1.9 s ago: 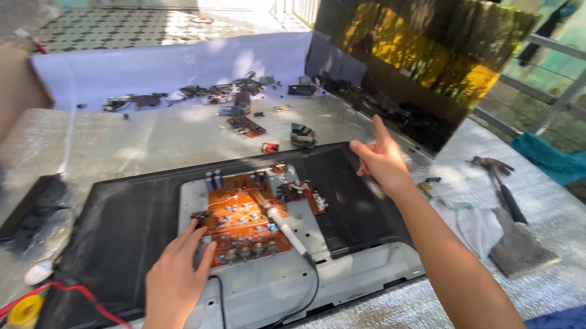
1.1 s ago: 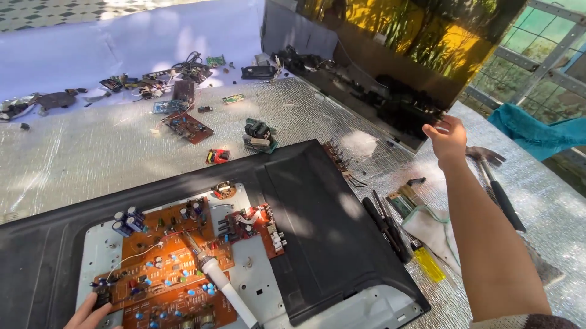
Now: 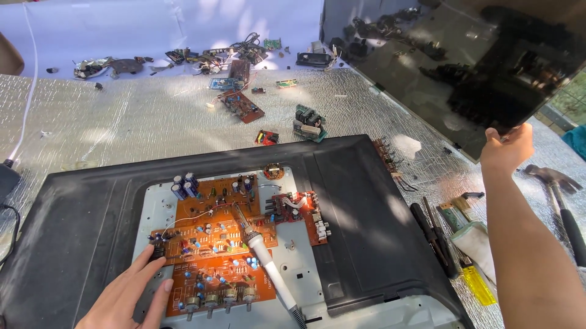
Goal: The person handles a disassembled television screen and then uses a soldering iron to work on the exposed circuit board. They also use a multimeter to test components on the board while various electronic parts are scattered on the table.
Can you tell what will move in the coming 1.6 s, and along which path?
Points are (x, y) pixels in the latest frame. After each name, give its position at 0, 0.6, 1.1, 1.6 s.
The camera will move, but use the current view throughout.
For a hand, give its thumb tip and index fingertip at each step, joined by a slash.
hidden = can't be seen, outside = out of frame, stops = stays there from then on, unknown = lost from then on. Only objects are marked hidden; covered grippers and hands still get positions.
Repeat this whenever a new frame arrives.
right hand: (493, 133)/(505, 131) (492, 135)/(504, 131) (494, 139)/(508, 134) (497, 139)/(519, 127)

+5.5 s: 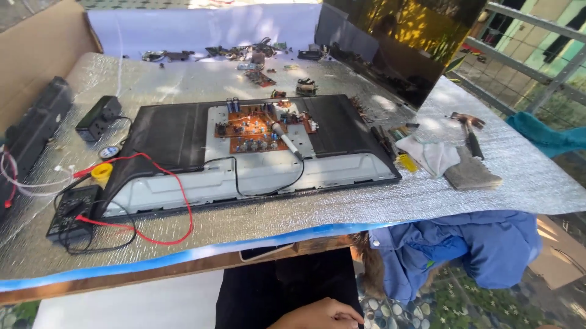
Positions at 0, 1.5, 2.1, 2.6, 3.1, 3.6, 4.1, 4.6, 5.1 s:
white-handled soldering iron: (284, 138) (284, 138) (277, 129) (284, 111) (278, 97) (271, 88) (272, 91) (275, 93) (277, 95)

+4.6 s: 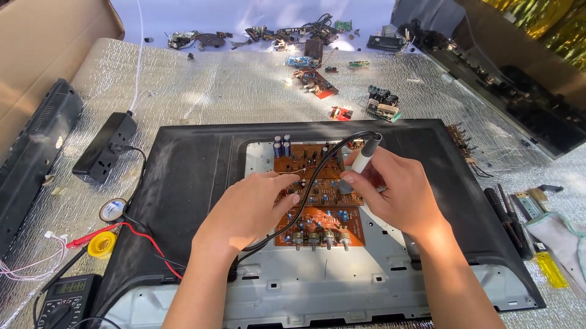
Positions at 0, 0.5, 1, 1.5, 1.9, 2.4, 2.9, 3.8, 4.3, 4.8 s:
left hand: (293, 195)/(297, 177) (285, 195)/(290, 180) (284, 194)/(289, 181) (284, 195)/(288, 180) (285, 196)/(291, 180) (287, 197)/(293, 181) (286, 193)/(290, 178) outside outside outside

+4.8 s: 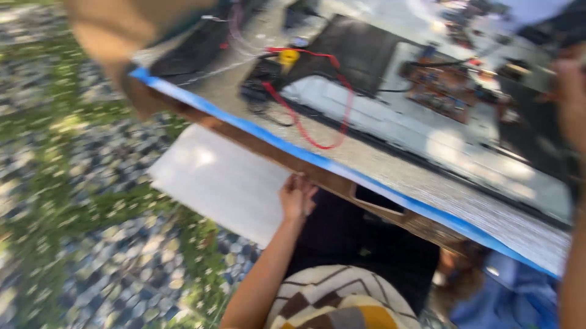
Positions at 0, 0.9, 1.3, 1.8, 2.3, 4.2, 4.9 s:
white-handled soldering iron: hidden outside outside outside outside (552, 21) (559, 33)
left hand: (302, 180)/(304, 176) (328, 186)/(326, 196) (326, 185)/(326, 194) stops
right hand: (546, 74)/(552, 71) outside outside outside outside (541, 23)/(532, 20) (547, 33)/(539, 38)

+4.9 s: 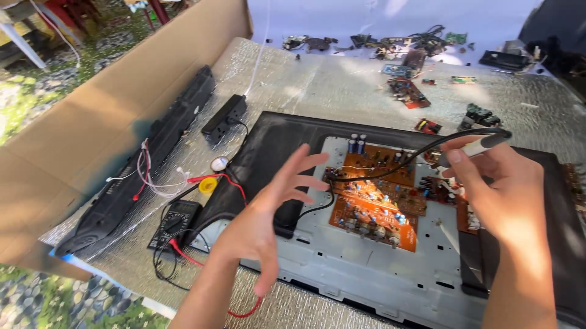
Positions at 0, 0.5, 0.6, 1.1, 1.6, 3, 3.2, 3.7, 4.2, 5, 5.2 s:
white-handled soldering iron: (469, 150) (457, 149) (455, 146) (452, 147) (449, 149) (440, 153) (447, 150) (453, 151) (445, 154) (456, 154) (456, 154)
left hand: (251, 287)/(299, 147) (332, 152)/(330, 176) (324, 119)/(339, 137) (350, 128)/(348, 123) (351, 137)/(348, 135) (358, 152)/(348, 144) (358, 152)/(348, 144) (358, 152)/(347, 145) (353, 151)/(347, 148) stops
right hand: (453, 153)/(448, 155) (444, 153)/(438, 150) (442, 152)/(435, 149) (441, 150)/(431, 146) (437, 151)/(429, 148) (429, 158)/(427, 145) (434, 155)/(433, 144) (435, 156)/(434, 148) (429, 160)/(429, 153) (438, 157)/(438, 150) (442, 156)/(441, 148)

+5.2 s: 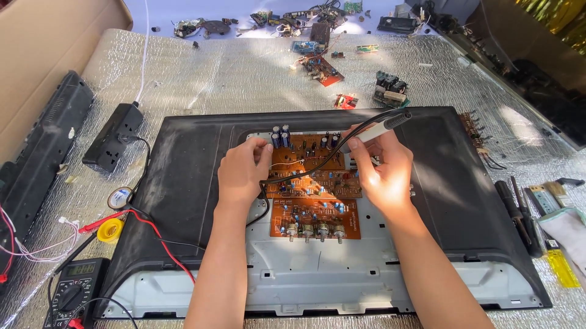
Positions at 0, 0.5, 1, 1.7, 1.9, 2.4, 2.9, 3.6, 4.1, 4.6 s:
white-handled soldering iron: (371, 133) (378, 131) (373, 132) (375, 139) (375, 138) (369, 138) (365, 139) (365, 143) (359, 147) (357, 152)
right hand: (359, 139)/(356, 130) (364, 137)/(361, 128) (358, 137)/(356, 129) (358, 142)/(357, 132) (359, 143)/(357, 133) (357, 145)/(356, 136) (353, 146)/(353, 136) (347, 147)/(348, 138) (345, 149)/(344, 139) (345, 152)/(342, 142)

